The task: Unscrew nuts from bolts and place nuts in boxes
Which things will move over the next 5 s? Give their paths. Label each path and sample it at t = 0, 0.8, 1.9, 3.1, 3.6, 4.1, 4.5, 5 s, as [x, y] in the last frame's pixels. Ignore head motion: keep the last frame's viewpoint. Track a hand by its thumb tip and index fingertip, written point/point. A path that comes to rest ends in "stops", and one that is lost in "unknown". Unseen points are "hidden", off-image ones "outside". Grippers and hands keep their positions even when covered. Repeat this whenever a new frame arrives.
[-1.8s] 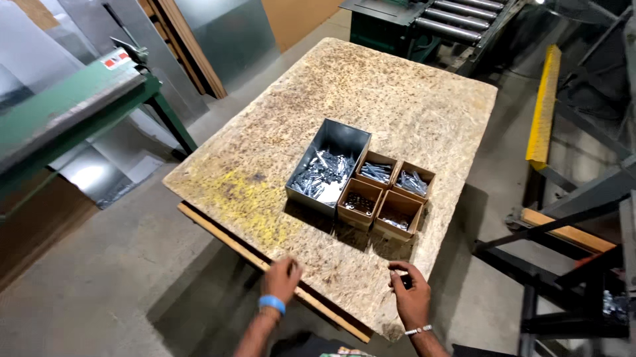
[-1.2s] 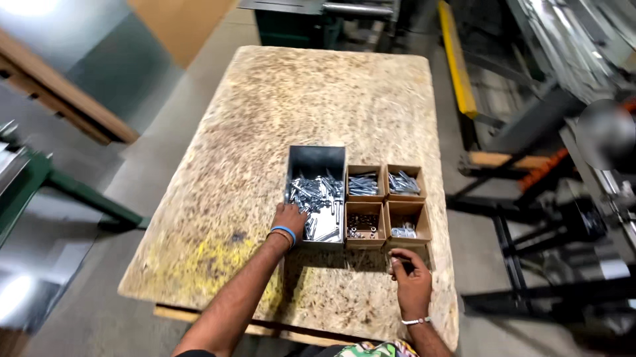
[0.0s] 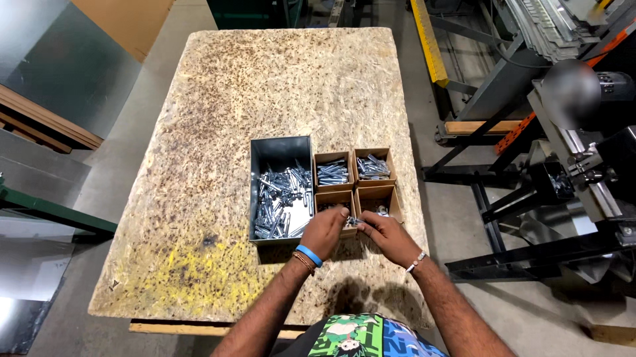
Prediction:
silver bolt: [353, 221] [358, 195] [367, 191] hidden hidden hidden hidden hidden
silver bolt: hidden hidden hidden hidden hidden [346, 216] [345, 203] [347, 195]
left hand: [346, 210]/[344, 226] [357, 192]/[345, 181] [331, 173]/[333, 164] [285, 184]/[287, 179] [308, 194]/[304, 189] [345, 207]/[339, 217] [341, 195]/[334, 207] [341, 189]/[332, 215]
right hand: [358, 224]/[359, 230] [359, 192]/[358, 201] [373, 196]/[368, 191] [363, 241]/[361, 230] [345, 233]/[345, 213] [343, 215]/[345, 222] [347, 206]/[351, 213] [349, 198]/[350, 201]

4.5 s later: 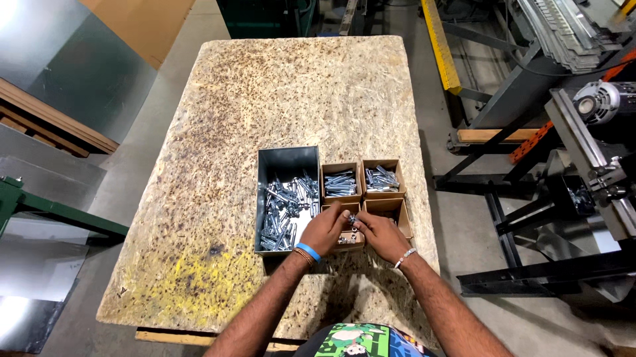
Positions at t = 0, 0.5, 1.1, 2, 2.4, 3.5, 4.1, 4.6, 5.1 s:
silver bolt: [353, 219] [354, 210] [399, 232] [391, 214] hidden hidden hidden hidden hidden
silver bolt: hidden hidden hidden hidden hidden [356, 234] [352, 220] [355, 216] [366, 221]
left hand: [348, 211]/[341, 222] [349, 204]/[339, 230] [396, 226]/[397, 218] [370, 186]/[373, 177] [295, 213]/[299, 201] [354, 235]/[351, 233] [348, 212]/[338, 236] [351, 209]/[352, 210] [367, 219]/[367, 213]
right hand: [355, 222]/[358, 229] [357, 213]/[358, 215] [402, 236]/[399, 236] [398, 221]/[392, 213] [351, 188]/[345, 182] [355, 236]/[353, 245] [355, 222]/[350, 223] [356, 218]/[350, 217] [367, 227]/[361, 222]

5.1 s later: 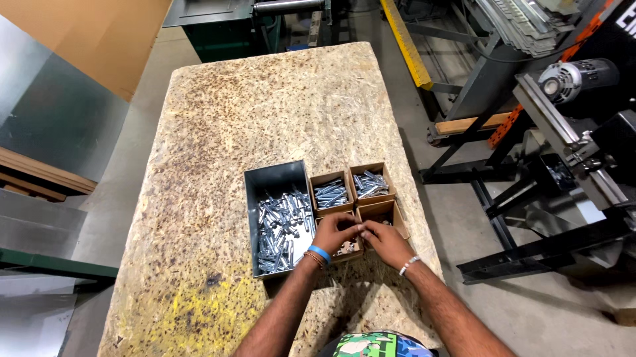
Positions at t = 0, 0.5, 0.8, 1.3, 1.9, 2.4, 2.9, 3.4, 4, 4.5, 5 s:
silver bolt: [362, 229] [404, 234] [422, 226] hidden hidden hidden hidden hidden hidden hidden hidden
silver bolt: hidden hidden hidden hidden hidden [333, 233] [354, 246] [347, 236] [345, 226] [394, 230] [419, 224]
left hand: [362, 227]/[361, 220] [395, 242]/[396, 241] [370, 192]/[369, 192] [292, 211]/[292, 203] [297, 219]/[292, 205] [337, 253]/[334, 247] [349, 251]/[349, 244] [342, 233]/[340, 253] [337, 219]/[335, 239] [375, 226]/[376, 217] [378, 208]/[374, 206]
right hand: [363, 234]/[357, 230] [403, 244]/[395, 235] [422, 238]/[420, 229] [349, 202]/[345, 194] [360, 226]/[353, 223] [349, 228]/[336, 239] [354, 249]/[344, 249] [349, 239]/[344, 238] [350, 228]/[345, 225] [398, 239]/[394, 232] [414, 231]/[417, 226]

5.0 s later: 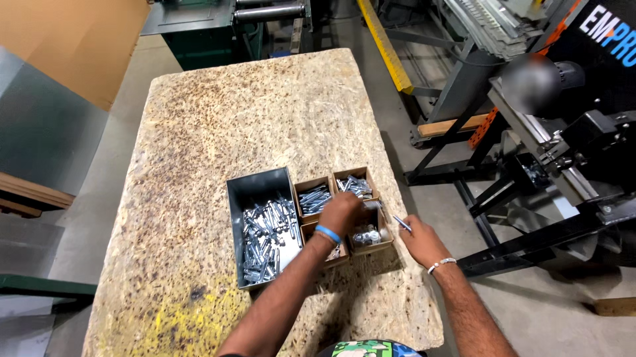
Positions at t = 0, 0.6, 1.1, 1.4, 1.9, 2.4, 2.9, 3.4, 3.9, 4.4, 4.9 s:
silver bolt: hidden hidden hidden hidden [307, 235] [330, 236] [330, 226] [328, 225] [374, 225] [387, 213] hidden
left hand: [363, 210]/[359, 209] [271, 224]/[270, 223] [274, 235]/[278, 224] [268, 235]/[277, 225] [307, 229]/[305, 225] [328, 226]/[322, 246] [326, 224]/[320, 239] [321, 215]/[316, 224] [362, 237]/[366, 210] [354, 192]/[354, 185] [267, 230]/[267, 225]
right hand: [398, 232]/[401, 226] [332, 204]/[327, 196] [329, 223]/[319, 220] [338, 228]/[329, 225] [315, 245]/[307, 235] [333, 236]/[335, 244] [333, 228]/[332, 230] [333, 228]/[333, 232] [380, 228]/[376, 229] [388, 220]/[384, 214] [323, 207]/[316, 201]

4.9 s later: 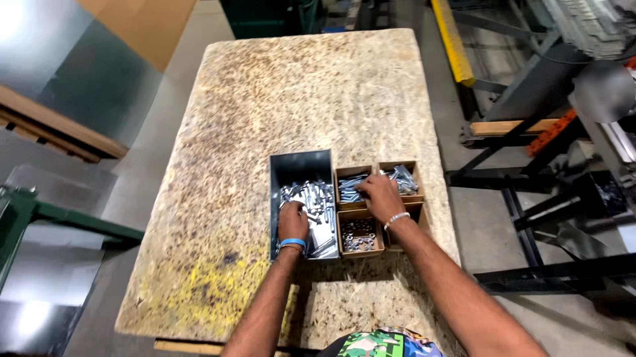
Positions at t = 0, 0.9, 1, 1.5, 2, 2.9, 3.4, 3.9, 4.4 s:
silver bolt: hidden hidden [350, 230] [369, 224] [369, 218] [372, 213] [371, 214] [415, 224] [446, 219]
left hand: [303, 210]/[303, 205] [341, 217]/[337, 218] [351, 226]/[349, 226] [360, 216]/[363, 217] [364, 213]/[356, 232] [367, 207]/[359, 232] [361, 204]/[359, 215] [402, 226]/[400, 210] [398, 191]/[400, 191]
right hand: [363, 197]/[357, 190] [355, 239]/[352, 219] [355, 240]/[347, 241] [374, 228]/[373, 230] [372, 222]/[371, 225] [376, 218]/[374, 217] [375, 218]/[373, 217] [420, 237]/[416, 227] [452, 228]/[449, 223]

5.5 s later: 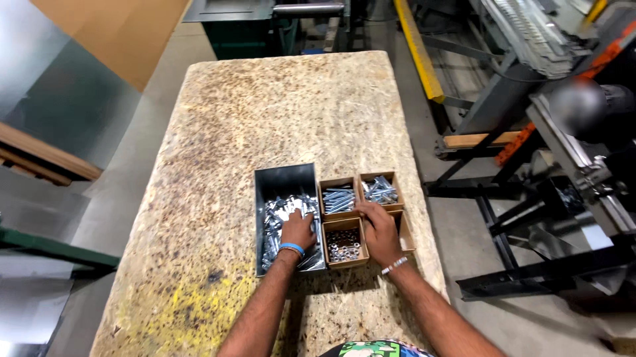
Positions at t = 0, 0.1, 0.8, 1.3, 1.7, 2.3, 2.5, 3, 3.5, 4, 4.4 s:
silver bolt: hidden hidden [313, 221] [363, 236] [363, 224] [356, 220] [354, 219] [390, 232] [413, 230] [374, 220] hidden
left hand: [314, 233]/[311, 216] [315, 230]/[311, 216] [320, 224]/[316, 215] [361, 233]/[359, 231] [356, 222]/[356, 232] [350, 215]/[354, 215] [346, 217]/[341, 229] [382, 230]/[381, 220] [391, 225]/[396, 221] [345, 195]/[347, 188] [295, 238]/[297, 234]
right hand: [367, 219]/[351, 210] [380, 225]/[365, 216] [365, 241]/[360, 224] [361, 240]/[358, 245] [362, 230]/[360, 232] [357, 225]/[356, 227] [358, 224]/[358, 225] [393, 238]/[391, 235] [411, 237]/[411, 234] [379, 224]/[377, 215] [342, 206]/[341, 203]

